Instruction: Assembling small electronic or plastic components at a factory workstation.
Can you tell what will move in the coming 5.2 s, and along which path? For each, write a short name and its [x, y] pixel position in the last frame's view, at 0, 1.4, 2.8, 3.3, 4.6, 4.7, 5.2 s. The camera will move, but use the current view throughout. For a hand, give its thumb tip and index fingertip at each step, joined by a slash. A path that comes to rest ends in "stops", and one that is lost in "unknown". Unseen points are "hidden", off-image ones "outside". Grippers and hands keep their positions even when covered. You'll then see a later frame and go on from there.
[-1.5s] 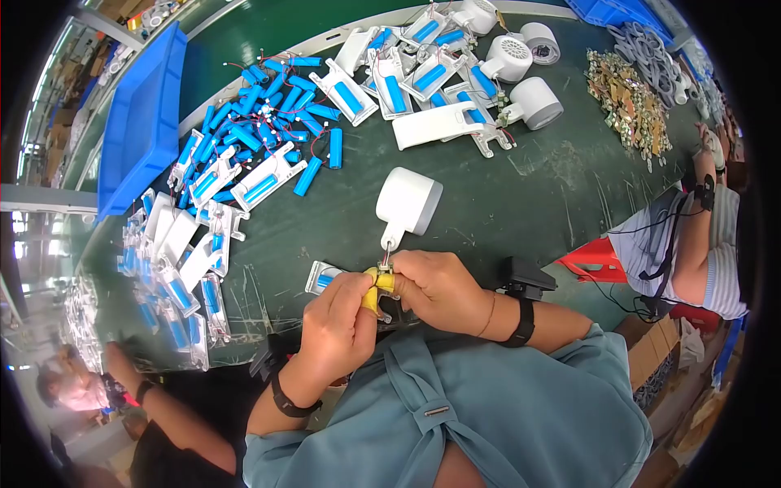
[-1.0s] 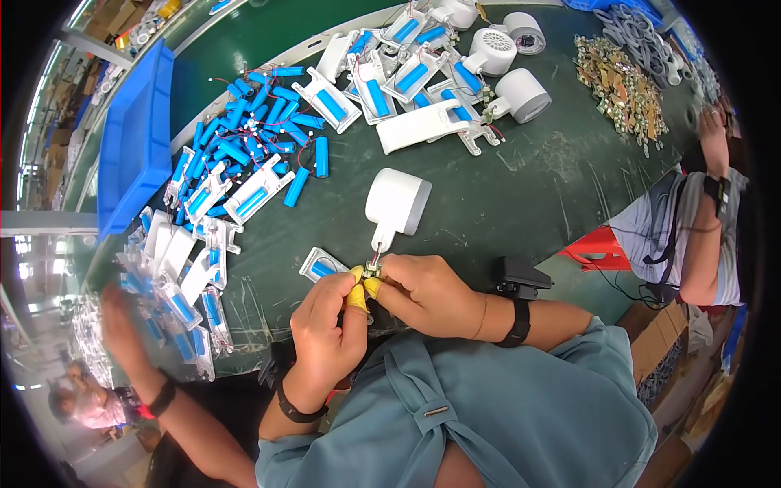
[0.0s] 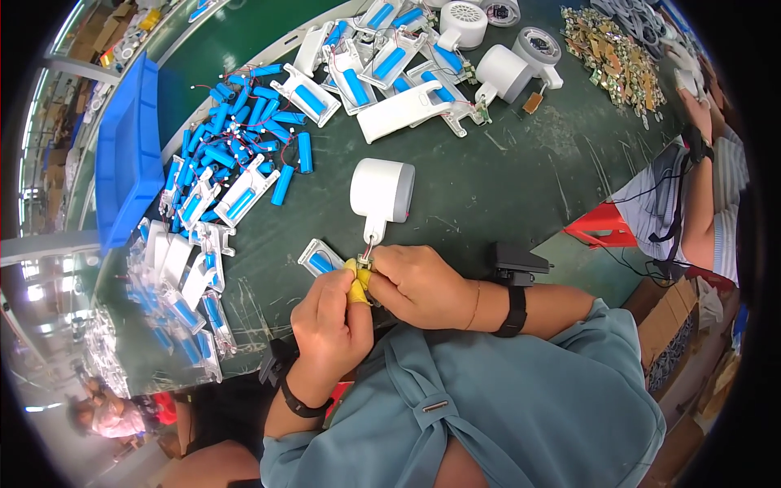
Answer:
white fan head with grey rim and wired circuit board: [382, 192] [375, 189] [137, 302] hidden hidden hidden hidden
white handle shell with blue battery: [325, 262] [315, 250] [154, 324] hidden hidden hidden hidden
white fan head with grey rim and wired circuit board: [503, 73] [503, 73] [503, 73] [503, 73] [469, 137] [449, 187] [395, 213]
white handle shell with blue battery: hidden hidden hidden hidden [319, 291] [349, 283] [349, 271]
white handle shell with blue battery: [443, 95] [443, 95] [443, 95] [443, 95] [429, 120] [434, 131] [434, 131]
left hand: [350, 290]/[351, 270] [334, 273]/[332, 253] [126, 334]/[131, 323] [136, 302]/[134, 305] [305, 293]/[311, 279] [329, 291]/[339, 275] [353, 295]/[355, 278]
right hand: [368, 282]/[382, 277] [392, 238]/[415, 170] [405, 287]/[379, 256] [405, 271]/[379, 256] [458, 208]/[449, 210] [434, 254]/[422, 252] [388, 291]/[384, 287]

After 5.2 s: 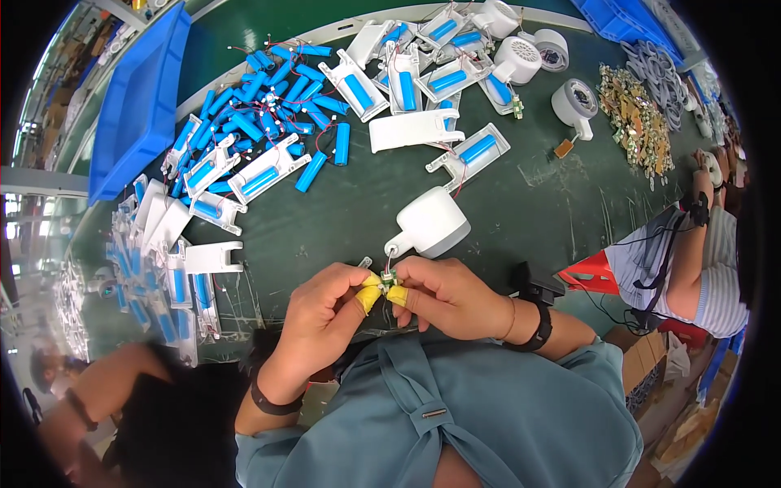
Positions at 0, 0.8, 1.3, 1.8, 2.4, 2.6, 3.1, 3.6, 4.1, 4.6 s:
white handle shell with blue battery: [362, 271] [349, 274] [356, 266] [354, 269] [354, 271] [355, 272] [376, 328] [384, 331] [373, 317] [365, 299]
right hand: [401, 297]/[397, 294] [400, 294]/[400, 307] [394, 293]/[392, 297] [392, 291]/[390, 281] [392, 293]/[395, 286] [392, 292]/[394, 283] [389, 291]/[390, 279] [390, 293]/[396, 285] [395, 285]/[391, 277] [398, 282]/[396, 276]

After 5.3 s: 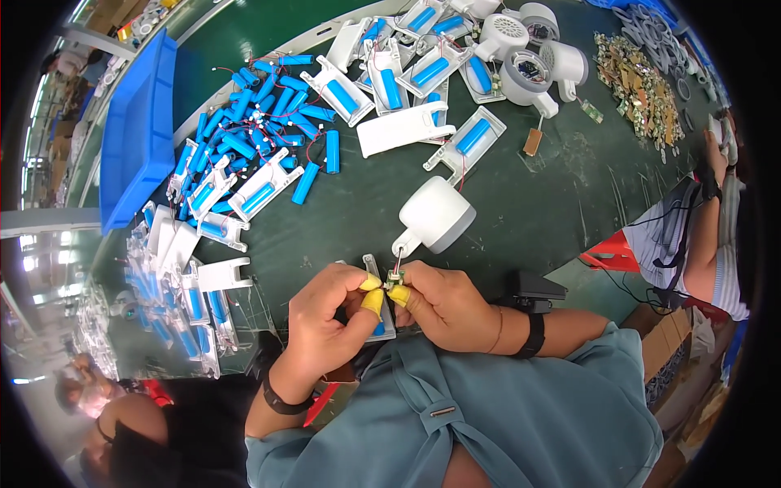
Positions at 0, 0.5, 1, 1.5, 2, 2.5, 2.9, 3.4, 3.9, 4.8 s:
white fan head with grey rim and wired circuit board: [437, 215] [429, 223] [429, 224] [426, 228] [427, 225] [423, 218] [414, 219] [403, 216] [409, 214] [175, 281]
white handle shell with blue battery: [379, 317] [358, 308] [356, 280] [356, 281] [391, 329] [382, 322] [379, 324] [378, 324] [374, 318] [188, 331]
left hand: [366, 300]/[367, 278] [367, 314]/[371, 289] [371, 316]/[376, 294] [368, 319]/[375, 301] [376, 324]/[378, 291] [355, 300]/[366, 278] [369, 286]/[369, 270] [356, 280]/[363, 268] [360, 286]/[360, 273] [138, 313]/[147, 302]
right hand: [403, 293]/[402, 291] [405, 302]/[409, 309] [408, 298]/[408, 305] [410, 300]/[395, 295] [398, 308]/[398, 292] [390, 298]/[392, 282] [385, 300]/[390, 284] [376, 300]/[388, 286] [416, 249]/[438, 182] [422, 283]/[401, 232]

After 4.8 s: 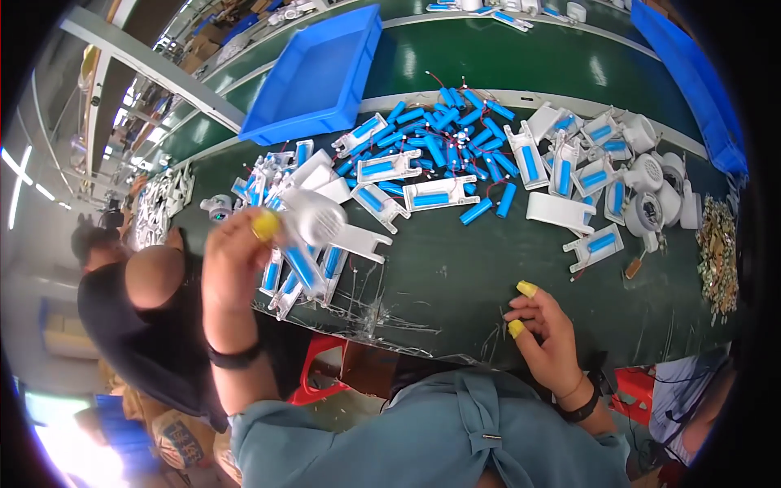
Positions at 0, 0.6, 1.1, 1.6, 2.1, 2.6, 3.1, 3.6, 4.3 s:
white fan head with grey rim and wired circuit board: [315, 220] [234, 161] hidden hidden hidden hidden hidden hidden hidden
white fan head with grey rim and wired circuit board: [666, 203] [666, 203] [666, 203] [666, 203] [574, 258] [498, 274] [506, 290] [505, 295] [501, 301]
white handle shell with blue battery: hidden hidden [324, 192] [433, 297] [433, 300] [460, 342] [461, 350] [459, 356] [466, 369]
left hand: [264, 222]/[276, 219] [300, 221]/[304, 198] [329, 228]/[341, 207] [398, 259]/[410, 241] [407, 280]/[421, 266] [452, 325]/[464, 304] [459, 331]/[472, 317] [464, 336]/[474, 322] [461, 353]/[470, 334]
right hand: [515, 333]/[522, 286] [519, 326]/[514, 299] [640, 278]/[646, 266] [681, 242]/[673, 237] [605, 294]/[585, 287] [497, 319]/[483, 310] [491, 337]/[484, 334] [490, 339]/[490, 331] [478, 347]/[483, 330]

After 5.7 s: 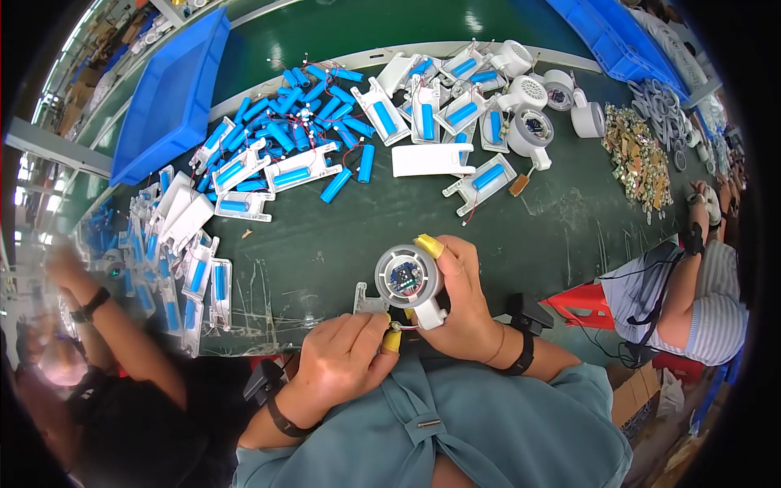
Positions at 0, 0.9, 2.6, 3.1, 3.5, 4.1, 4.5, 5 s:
white fan head with grey rim and wired circuit board: [408, 277] [121, 217] hidden hidden hidden hidden hidden hidden
white handle shell with blue battery: [370, 306] [100, 239] hidden hidden hidden hidden hidden hidden
white fan head with grey rim and wired circuit board: [530, 132] [530, 132] [526, 135] [490, 180] [459, 238] [464, 241] stops
white handle shell with blue battery: [221, 288] [221, 288] [309, 291] [297, 289] [341, 297] [346, 295] [364, 297] [378, 296]
white handle shell with blue battery: [484, 181] [484, 181] [484, 181] [432, 203] [401, 210] stops
left hand: [387, 339]/[384, 315] [80, 222]/[80, 219] [304, 296]/[310, 279] [310, 297]/[314, 278] [360, 314]/[367, 297] [384, 319]/[386, 302] [396, 320]/[401, 303] [405, 327]/[414, 310]
right hand: [415, 302]/[425, 241] [421, 298]/[409, 250] [532, 181]/[519, 171] [467, 214]/[452, 202] [405, 301]/[400, 308] [414, 310]/[401, 307] [437, 314]/[422, 322] [437, 320]/[435, 339]

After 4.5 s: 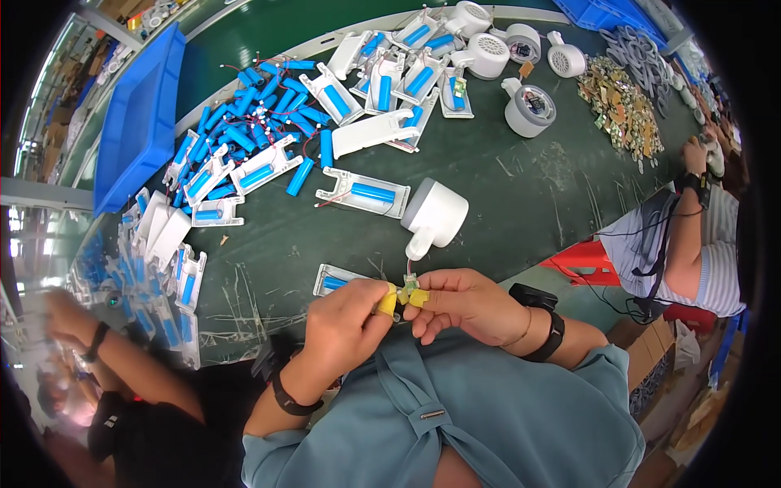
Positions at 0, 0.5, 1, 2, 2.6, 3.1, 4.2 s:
white fan head with grey rim and wired circuit board: [436, 212] [437, 212] [432, 221] [425, 234] [427, 223] [440, 208] [428, 217]
white handle shell with blue battery: [344, 285] [359, 282] [364, 286] [373, 286] [366, 284] [354, 285] [385, 295]
left hand: [381, 305]/[383, 287] [392, 311]/[396, 292] [380, 317]/[393, 306] [373, 324]/[390, 315] [372, 315]/[385, 307] [383, 293]/[386, 273] [375, 291]/[379, 263]
right hand: [420, 294]/[407, 304] [422, 300]/[423, 321] [422, 303]/[426, 322] [417, 311]/[419, 331] [410, 309]/[413, 326] [407, 287]/[404, 289] [426, 299]/[422, 274]

